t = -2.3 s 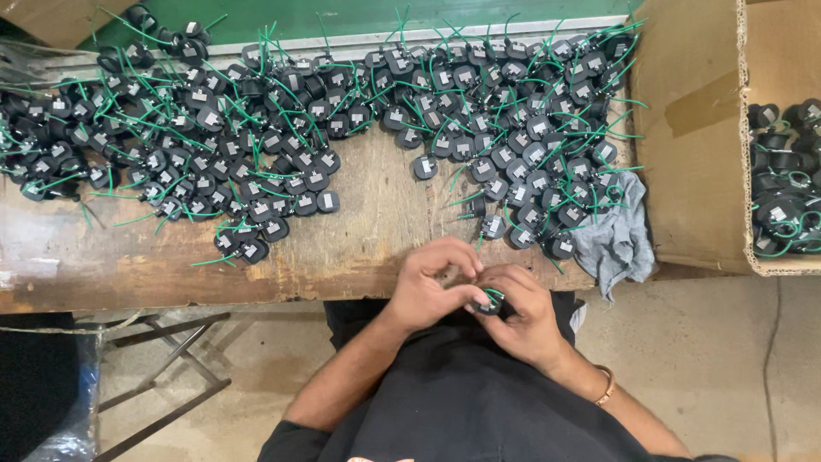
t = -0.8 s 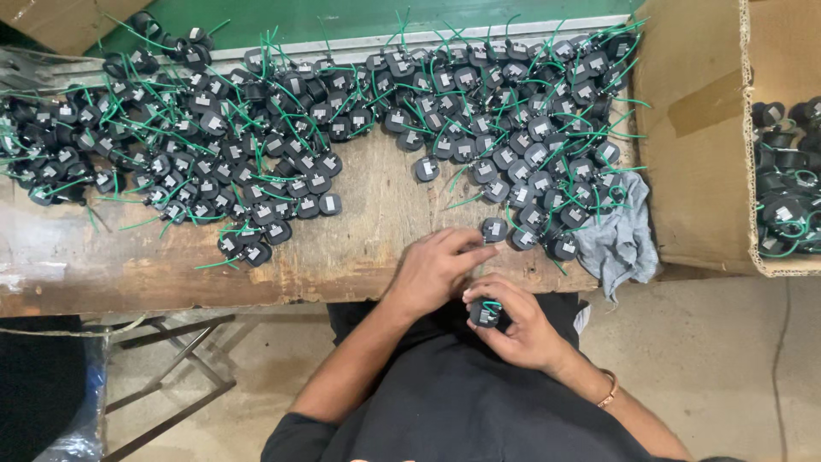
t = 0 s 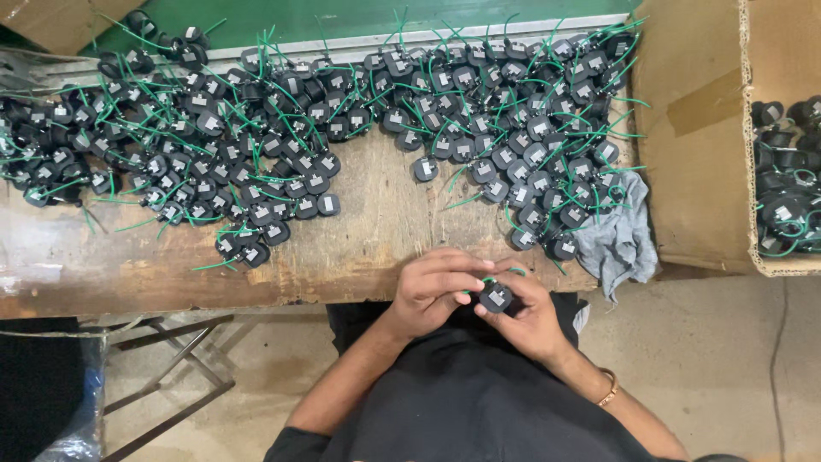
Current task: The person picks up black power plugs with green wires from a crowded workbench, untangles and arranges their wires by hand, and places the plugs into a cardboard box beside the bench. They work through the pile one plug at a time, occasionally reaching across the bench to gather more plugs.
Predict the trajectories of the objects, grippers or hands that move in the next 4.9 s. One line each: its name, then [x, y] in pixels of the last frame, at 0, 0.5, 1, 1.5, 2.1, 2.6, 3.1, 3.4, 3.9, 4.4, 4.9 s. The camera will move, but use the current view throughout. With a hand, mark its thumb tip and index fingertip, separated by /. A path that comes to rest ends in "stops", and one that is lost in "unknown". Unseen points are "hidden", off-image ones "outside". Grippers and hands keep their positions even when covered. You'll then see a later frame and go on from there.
black plug with green wire: [495, 296] [501, 304] [512, 309] [511, 314] [521, 310] [542, 292] [530, 297] [541, 295] [547, 299] [560, 285] hidden
black plug with green wire: [425, 169] [425, 169] [407, 227] [494, 301] [493, 298] [517, 278] [505, 283] [522, 276] [525, 283] [547, 266] hidden
black plug with green wire: [495, 190] [495, 190] [495, 190] [495, 190] [495, 190] [428, 202] [481, 303] [492, 294] [494, 294] [525, 279] [532, 268]
black plug with green wire: [482, 171] [482, 171] [482, 171] [482, 171] [482, 171] [482, 171] [482, 171] [482, 171] [482, 171] [466, 197] [503, 287]
left hand: [474, 299]/[476, 284] [471, 237]/[455, 228] [432, 225]/[426, 206] [486, 298]/[490, 286] [460, 223]/[443, 201] [419, 199]/[422, 193] [473, 253]/[472, 241] [461, 284]/[461, 269] [501, 282]/[490, 261] [456, 197]/[464, 186] [489, 280]/[492, 265]
right hand: [477, 310]/[482, 285] [471, 310]/[490, 293] [475, 312]/[496, 296] [472, 317]/[484, 288] [480, 316]/[486, 284] [514, 297]/[511, 262] [504, 304]/[491, 268] [511, 298]/[510, 262] [509, 303]/[516, 269] [550, 290]/[536, 249] [520, 297]/[530, 251]

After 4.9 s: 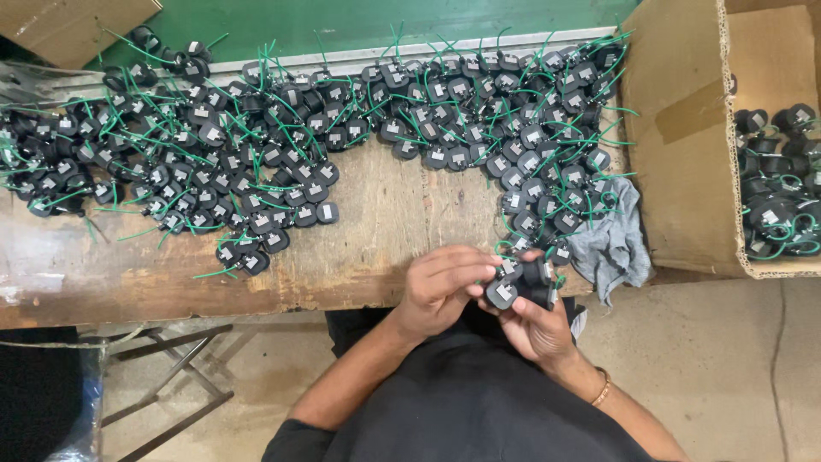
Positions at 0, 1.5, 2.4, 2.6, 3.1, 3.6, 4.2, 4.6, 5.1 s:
black plug with green wire: [457, 158] [489, 280] [509, 303] [505, 303] hidden hidden hidden hidden hidden
black plug with green wire: [513, 201] [513, 201] [513, 201] [496, 208] [493, 290] [511, 302] [503, 307] [490, 291] hidden
black plug with green wire: [518, 243] [518, 243] [518, 243] [518, 243] [518, 243] [518, 243] [504, 262] [494, 276] [486, 299]
black plug with green wire: [525, 223] [525, 223] [525, 223] [525, 223] [525, 223] [525, 223] [471, 209] stops
left hand: [486, 285]/[488, 270] [487, 259]/[497, 254] [490, 234]/[509, 217] [481, 207]/[494, 195] [484, 268]/[496, 258] [506, 264]/[499, 258] [478, 220]/[469, 205] [477, 273]/[480, 265] [490, 274]/[499, 267]
right hand: [518, 303]/[527, 257] [497, 311]/[513, 250] [480, 307]/[496, 290] [485, 301]/[493, 283] [481, 305]/[481, 275] [486, 301]/[505, 287] [484, 314]/[486, 287] [474, 309]/[486, 256] [473, 326]/[484, 273]

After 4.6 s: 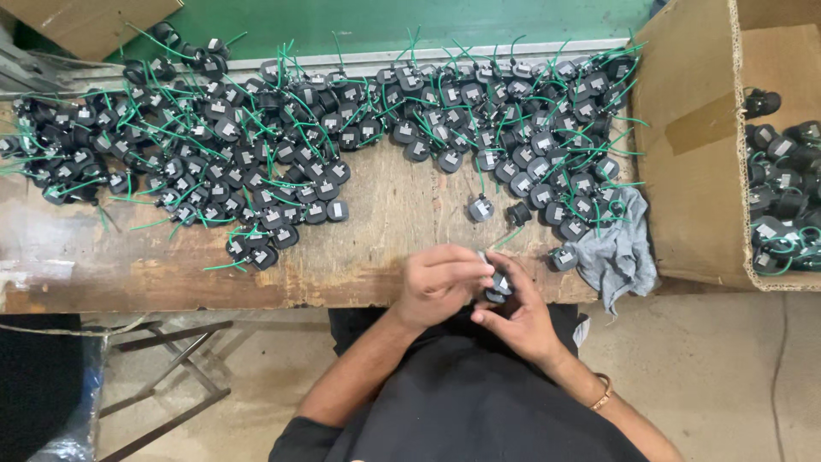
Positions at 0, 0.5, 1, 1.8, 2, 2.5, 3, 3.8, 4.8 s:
black plug with green wire: [499, 281] [490, 304] [498, 302] [519, 309] [519, 315] [524, 314] [561, 298] [544, 297] hidden
black plug with green wire: [480, 208] [480, 208] [480, 208] [500, 296] [498, 303] [497, 298] [540, 283] [528, 280] hidden
black plug with green wire: [518, 214] [518, 214] [518, 214] [518, 214] [518, 214] [518, 214] [518, 214] [503, 297] [732, 241]
left hand: [481, 277]/[486, 270] [494, 279]/[505, 272] [509, 288]/[487, 282] [505, 284]/[502, 272] [501, 286]/[510, 285] [501, 282]/[491, 266] [495, 247]/[513, 229] [496, 269]/[514, 264] [434, 179]/[421, 151]
right hand: [477, 314]/[491, 262] [475, 331]/[488, 279] [482, 313]/[493, 288] [485, 313]/[495, 275] [482, 317]/[495, 295] [486, 319]/[494, 285] [539, 301]/[540, 264] [518, 303]/[517, 266] [722, 249]/[765, 241]

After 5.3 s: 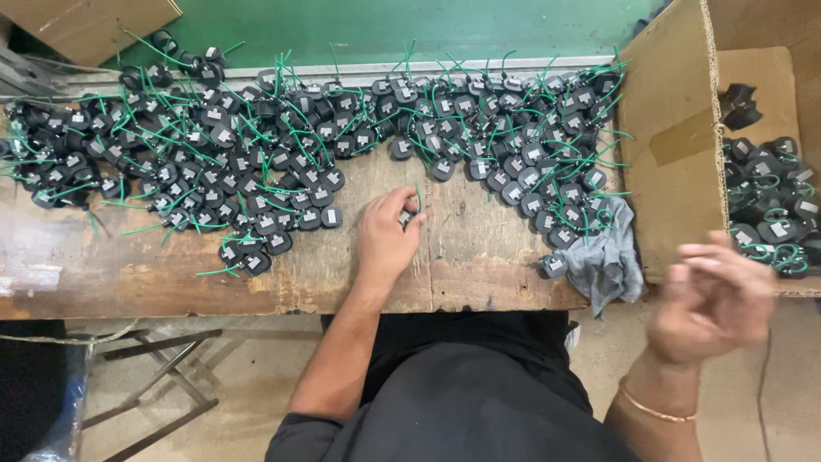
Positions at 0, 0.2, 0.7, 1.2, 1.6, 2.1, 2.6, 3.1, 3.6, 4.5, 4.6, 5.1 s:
black plug with green wire: [407, 218] [455, 259] [490, 306] [476, 317] [487, 302] [478, 303] [488, 305] [489, 297] [474, 302] hidden hidden hidden
black plug with green wire: hidden hidden hidden hidden hidden [377, 238] [382, 248] [393, 264] [413, 246] [471, 315] [481, 305] hidden
black plug with green wire: hidden hidden hidden hidden hidden hidden [363, 228] [363, 228] [363, 228] [363, 228] [364, 240] [452, 312]
black plug with green wire: hidden hidden hidden hidden hidden [400, 190] [420, 198] stops
left hand: [423, 219]/[414, 192] [451, 259]/[452, 247] [477, 303]/[493, 292] [467, 313]/[460, 302] [279, 230]/[242, 222] [394, 230]/[375, 199] [398, 254]/[371, 233] [393, 261]/[385, 249] [415, 260]/[402, 262] [422, 274]/[398, 264] [394, 241]/[378, 221] [468, 297]/[469, 290]
right hand: [677, 257]/[704, 257] [514, 291]/[538, 248] [475, 319]/[471, 299] [461, 325]/[463, 298] [475, 306]/[475, 285] [466, 306]/[464, 291] [474, 309]/[473, 297] [469, 308]/[471, 277] [457, 320]/[460, 271] [453, 325]/[468, 302] [460, 315]/[468, 289] [450, 327]/[447, 297]

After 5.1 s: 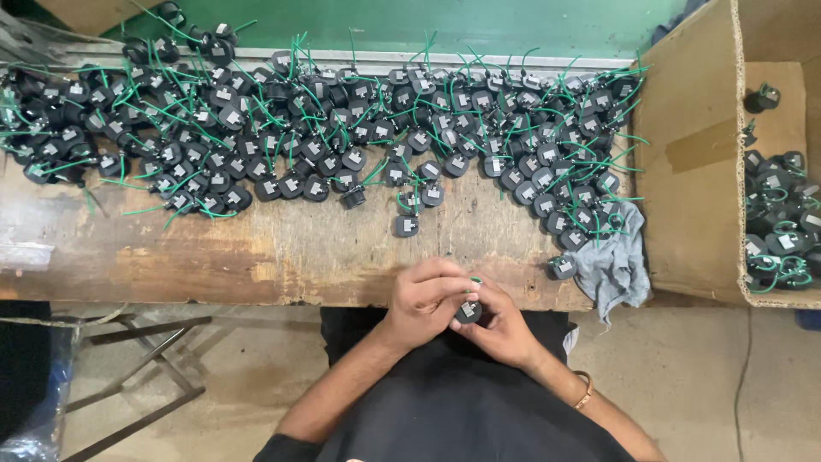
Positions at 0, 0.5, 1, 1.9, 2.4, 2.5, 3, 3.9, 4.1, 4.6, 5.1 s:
black plug with green wire: [468, 311] [483, 313] [504, 311] [708, 302] hidden hidden hidden hidden hidden hidden hidden
black plug with green wire: [405, 226] [405, 226] [408, 226] [660, 266] hidden hidden hidden hidden hidden hidden hidden
black plug with green wire: [408, 201] [408, 201] [407, 210] [406, 224] [419, 247] [448, 293] [464, 300] hidden hidden hidden hidden
black plug with green wire: [353, 196] [353, 196] [353, 196] [353, 196] [353, 196] [353, 196] [353, 196] [478, 285] [456, 311] [463, 303] [479, 302]
black plug with green wire: [344, 181] [344, 181] [344, 181] [344, 181] [344, 181] [344, 181] [344, 181] [344, 181] [344, 181] [344, 181] [357, 201]
left hand: [471, 295]/[473, 288] [453, 280]/[436, 271] [402, 228]/[399, 217] [416, 229]/[392, 203] [429, 247]/[421, 238] [454, 287]/[448, 278] [471, 297]/[458, 289] [455, 282]/[457, 263] [461, 278]/[465, 266] [476, 291]/[451, 282] [354, 199]/[356, 183]
right hand: [450, 323]/[448, 293] [449, 326]/[464, 304] [464, 314]/[463, 278] [648, 297]/[679, 261] [730, 219]/[796, 172] [588, 280]/[615, 217] [450, 305]/[460, 293] [454, 296]/[449, 271] [436, 327]/[442, 302] [444, 312]/[456, 287] [451, 305]/[444, 284]

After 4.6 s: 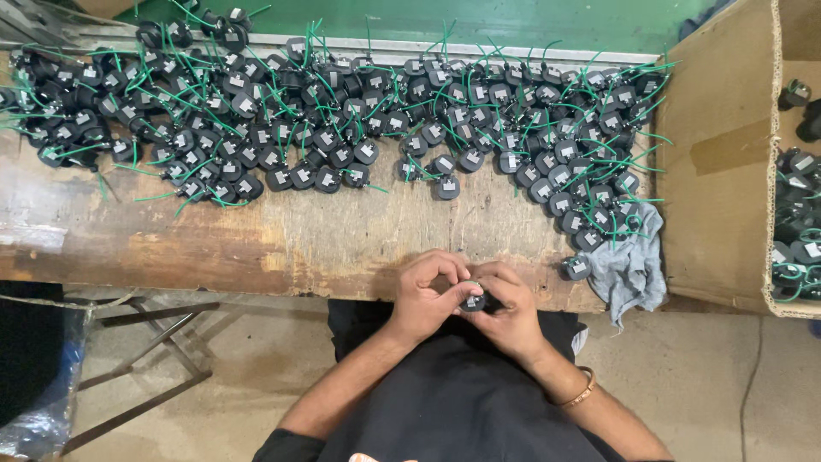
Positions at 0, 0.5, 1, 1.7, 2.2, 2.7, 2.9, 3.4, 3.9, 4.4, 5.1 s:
black plug with green wire: [355, 176] [368, 194] [483, 296] hidden hidden hidden hidden hidden hidden hidden hidden
black plug with green wire: [408, 168] [408, 168] [408, 168] [408, 168] [405, 207] [477, 288] [490, 286] [488, 292] hidden hidden hidden
black plug with green wire: [413, 145] [413, 145] [413, 145] [413, 145] [413, 145] [413, 145] [413, 145] [413, 145] [462, 286] [490, 292] [482, 298]
black plug with green wire: [327, 178] [327, 178] [327, 178] [327, 178] [327, 178] [327, 178] [327, 178] [327, 178] [327, 178] [327, 178] [411, 245]
left hand: [485, 288]/[460, 278] [364, 191]/[367, 175] [474, 288]/[475, 279] [435, 206]/[428, 160] [405, 198]/[408, 191] [467, 275]/[479, 265] [484, 285]/[472, 279] [417, 161]/[414, 140] [463, 260]/[461, 234] [470, 292]/[479, 282] [340, 184]/[354, 170]
right hand: [451, 308]/[464, 283] [458, 301]/[452, 280] [451, 307]/[454, 274] [746, 192]/[775, 172] [744, 183]/[765, 155] [457, 300]/[455, 264] [465, 291]/[470, 263] [472, 295]/[470, 268] [453, 303]/[446, 263] [466, 301]/[472, 284] [463, 307]/[462, 278]

